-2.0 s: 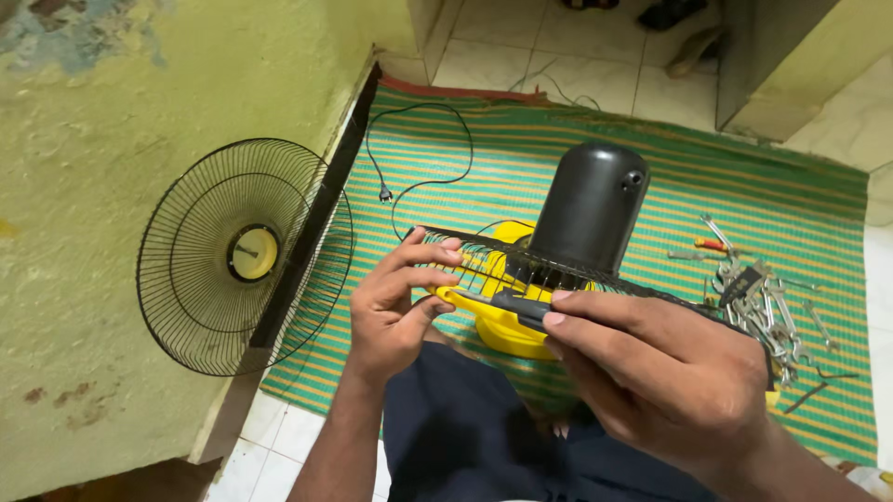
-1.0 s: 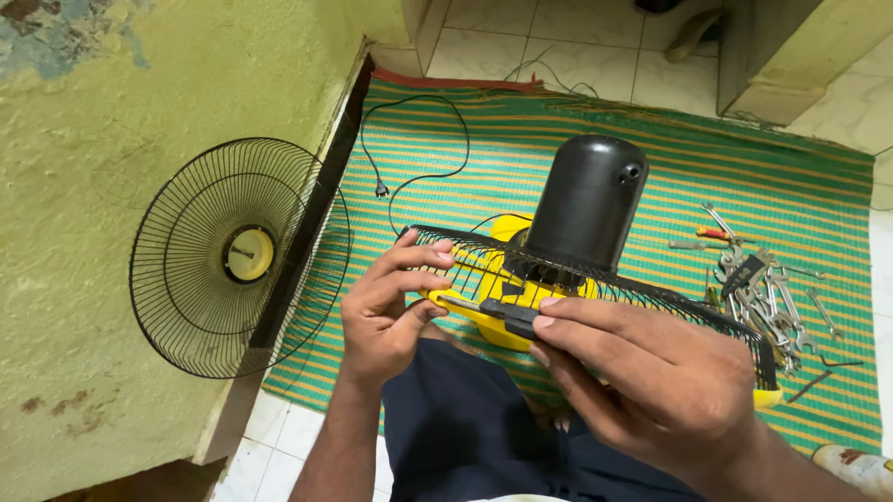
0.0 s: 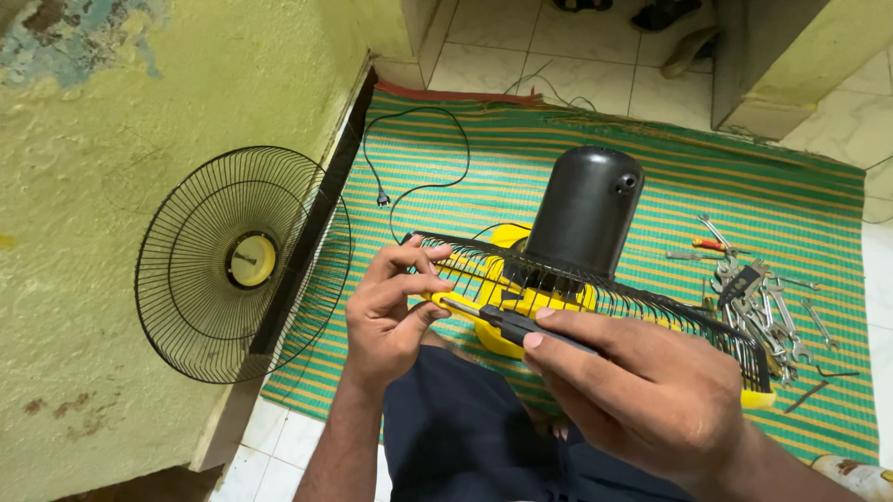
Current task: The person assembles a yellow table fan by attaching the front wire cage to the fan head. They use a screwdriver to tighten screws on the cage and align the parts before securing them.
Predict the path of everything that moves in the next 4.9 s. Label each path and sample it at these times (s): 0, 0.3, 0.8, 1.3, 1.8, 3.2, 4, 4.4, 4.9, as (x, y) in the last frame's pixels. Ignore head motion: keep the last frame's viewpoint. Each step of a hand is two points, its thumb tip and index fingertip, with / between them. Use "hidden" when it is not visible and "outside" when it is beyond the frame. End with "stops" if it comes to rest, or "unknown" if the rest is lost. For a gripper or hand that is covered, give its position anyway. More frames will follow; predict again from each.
black-handled screwdriver: (519, 328) (520, 328) (511, 322) (549, 314) (581, 293) (577, 305) (597, 295) (578, 301) (577, 308)
yellow and black table fan: (558, 276) (559, 277) (543, 274) (496, 296) (485, 306) (488, 316) stops
left hand: (455, 309)/(450, 286) (456, 307)/(451, 286) (459, 308)/(454, 286) (462, 307)/(456, 289) (476, 307)/(463, 290) stops
right hand: (538, 357)/(538, 336) (541, 358)/(535, 339) (555, 350)/(532, 322) (568, 349)/(580, 301) (603, 300)/(604, 262) (588, 326)/(590, 283) (607, 302)/(616, 264) (588, 312)/(598, 280) (580, 329)/(588, 283)

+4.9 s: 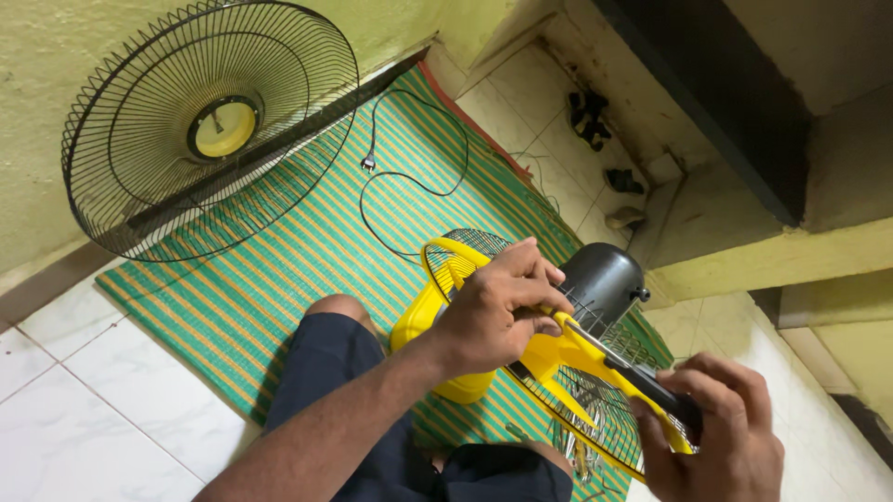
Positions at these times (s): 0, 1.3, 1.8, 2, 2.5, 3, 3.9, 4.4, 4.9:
left hand: (558, 329)/(566, 312) (562, 329)/(573, 300) (564, 330)/(572, 297) (563, 330)/(573, 296) (564, 333)/(571, 298) (563, 329)/(571, 296) (556, 327)/(561, 293) stops
right hand: (632, 398)/(668, 369) (630, 386)/(671, 361) (636, 385)/(657, 363) (649, 367)/(662, 350) (650, 372)/(658, 343) (636, 389)/(667, 357) (621, 387)/(649, 352) (627, 390)/(637, 362) (628, 389)/(643, 370)

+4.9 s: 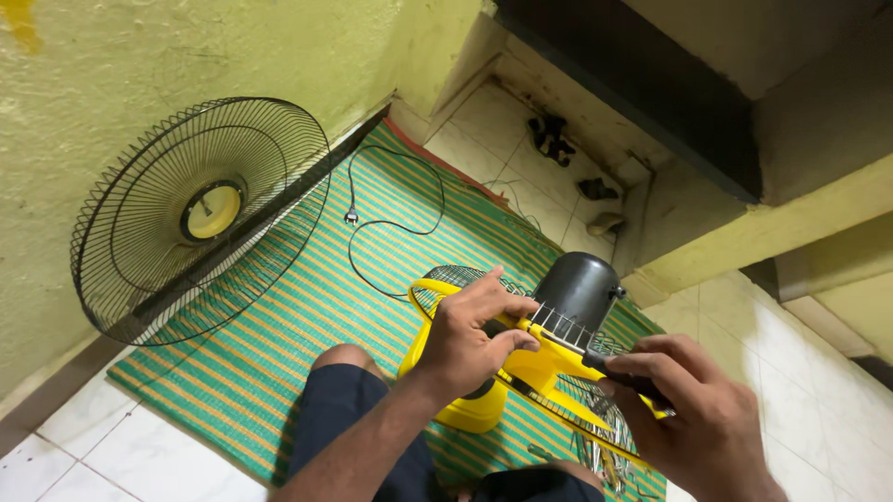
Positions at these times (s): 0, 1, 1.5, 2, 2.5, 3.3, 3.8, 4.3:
black-handled screwdriver: (608, 367) (600, 366) (601, 363) (601, 370) (595, 368) (592, 376) (588, 370) (584, 372)
left hand: (534, 337)/(531, 309) (531, 344)/(541, 292) (533, 341)/(547, 289) (533, 342)/(538, 312) (524, 341)/(530, 324) (518, 344)/(524, 325) stops
right hand: (609, 384)/(619, 363) (619, 376)/(614, 357) (616, 374)/(611, 354) (614, 389)/(616, 368) (613, 397)/(614, 372) (595, 400)/(609, 364) (589, 402)/(605, 364) (586, 404)/(594, 366)

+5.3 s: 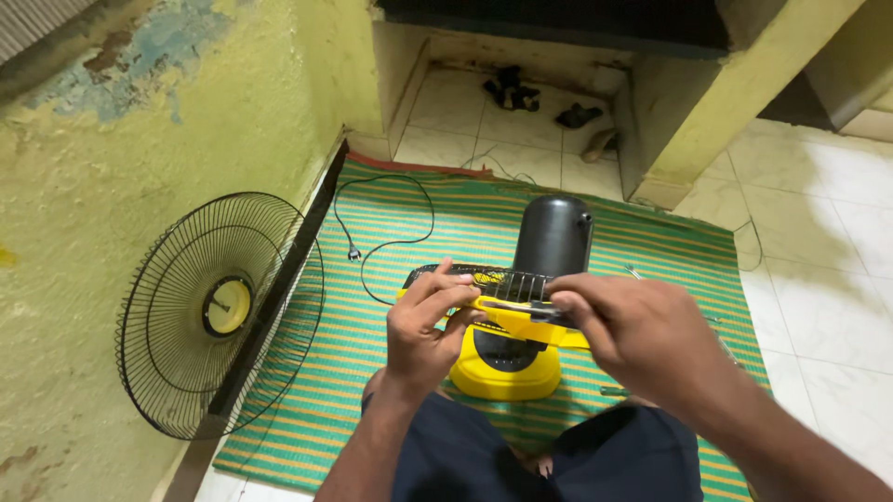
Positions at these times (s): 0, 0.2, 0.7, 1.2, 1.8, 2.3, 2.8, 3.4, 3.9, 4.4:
black-handled screwdriver: (550, 311) (628, 299) (650, 317) (628, 341) (631, 404) (541, 407) (532, 410) (521, 414) stops
black wire front fan cage: (226, 307) (226, 307) (226, 307) (226, 307) (226, 307) (226, 307) (238, 304) (227, 363) (372, 459) (485, 440)
left hand: (481, 305)/(477, 289) (479, 309)/(473, 285) (445, 306)/(448, 284) (449, 300)/(454, 284) (424, 305)/(414, 285) (191, 368)/(111, 370) (247, 351)/(178, 334) (78, 455)/(1, 422) outside/(127, 471) (337, 324)/(370, 295)
right hand: (562, 302)/(557, 288) (645, 313)/(633, 289) (650, 341)/(642, 307) (622, 349)/(619, 323) (605, 416)/(608, 383) (532, 421)/(535, 402) (504, 410)/(497, 380) outside/(427, 440) outside outside

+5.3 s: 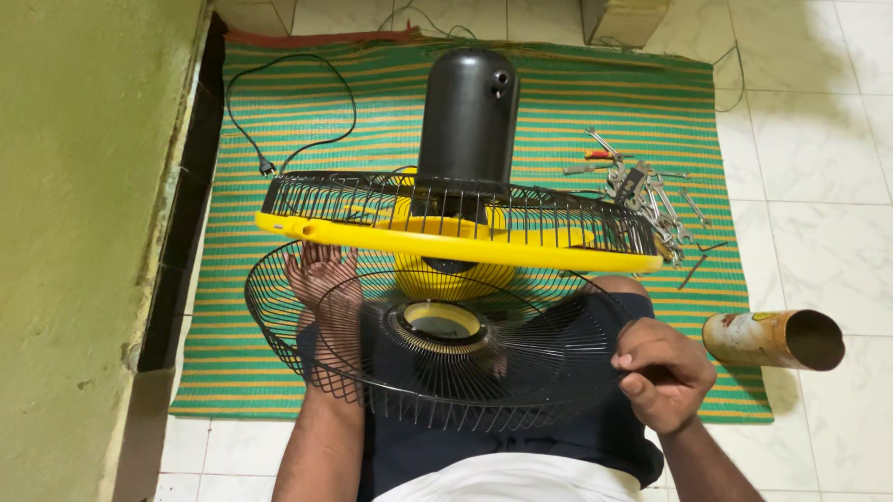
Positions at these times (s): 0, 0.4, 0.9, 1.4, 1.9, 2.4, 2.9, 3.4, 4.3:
black wire front fan cage: (440, 326) (441, 322) (444, 325) (447, 301) (444, 294) (430, 344) (433, 340) (435, 326) (440, 318)
left hand: (287, 259)/(310, 236) (292, 259)/(311, 236) (313, 250)/(328, 228) (293, 234)/(312, 218) (305, 236)/(313, 217) (290, 284)/(301, 258) (271, 281)/(286, 249) (272, 261)/(287, 235) (282, 251)/(298, 224)
right hand: (623, 379)/(624, 359) (632, 366)/(632, 345) (640, 350)/(641, 339) (658, 299)/(664, 300) (624, 304)/(619, 311) (610, 397)/(608, 367) (624, 414)/(607, 391) (615, 378)/(602, 362) (644, 332)/(648, 324)

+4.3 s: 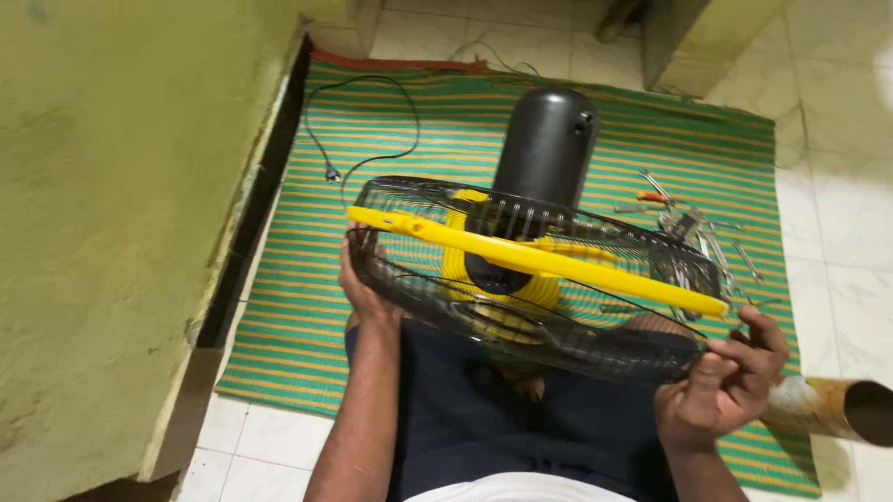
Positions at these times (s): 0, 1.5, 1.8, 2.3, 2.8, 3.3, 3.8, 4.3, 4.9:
black-handled screwdriver: (508, 344) (508, 344) (508, 344) (508, 344) (508, 344) (508, 344) (508, 344) (515, 342) (623, 381)
black wire front fan cage: (502, 321) (489, 342) (491, 329) (482, 324) (492, 320) (500, 328) (482, 383) (383, 355) (415, 402)
left hand: (340, 243)/(356, 219) (303, 273)/(330, 233) (313, 260)/(340, 222) (317, 250)/(343, 217) (338, 237)/(344, 209) (378, 242)/(353, 224) (269, 326)/(313, 347) (164, 314)/(187, 348) (386, 388)/(353, 434)
right hand: (709, 356)/(708, 350) (699, 433)/(669, 406) (685, 390)/(663, 370) (684, 374)/(665, 354) (706, 360)/(702, 353) (692, 351)/(701, 350) (645, 402)/(636, 414) (517, 341)/(517, 330) (632, 392)/(621, 367)

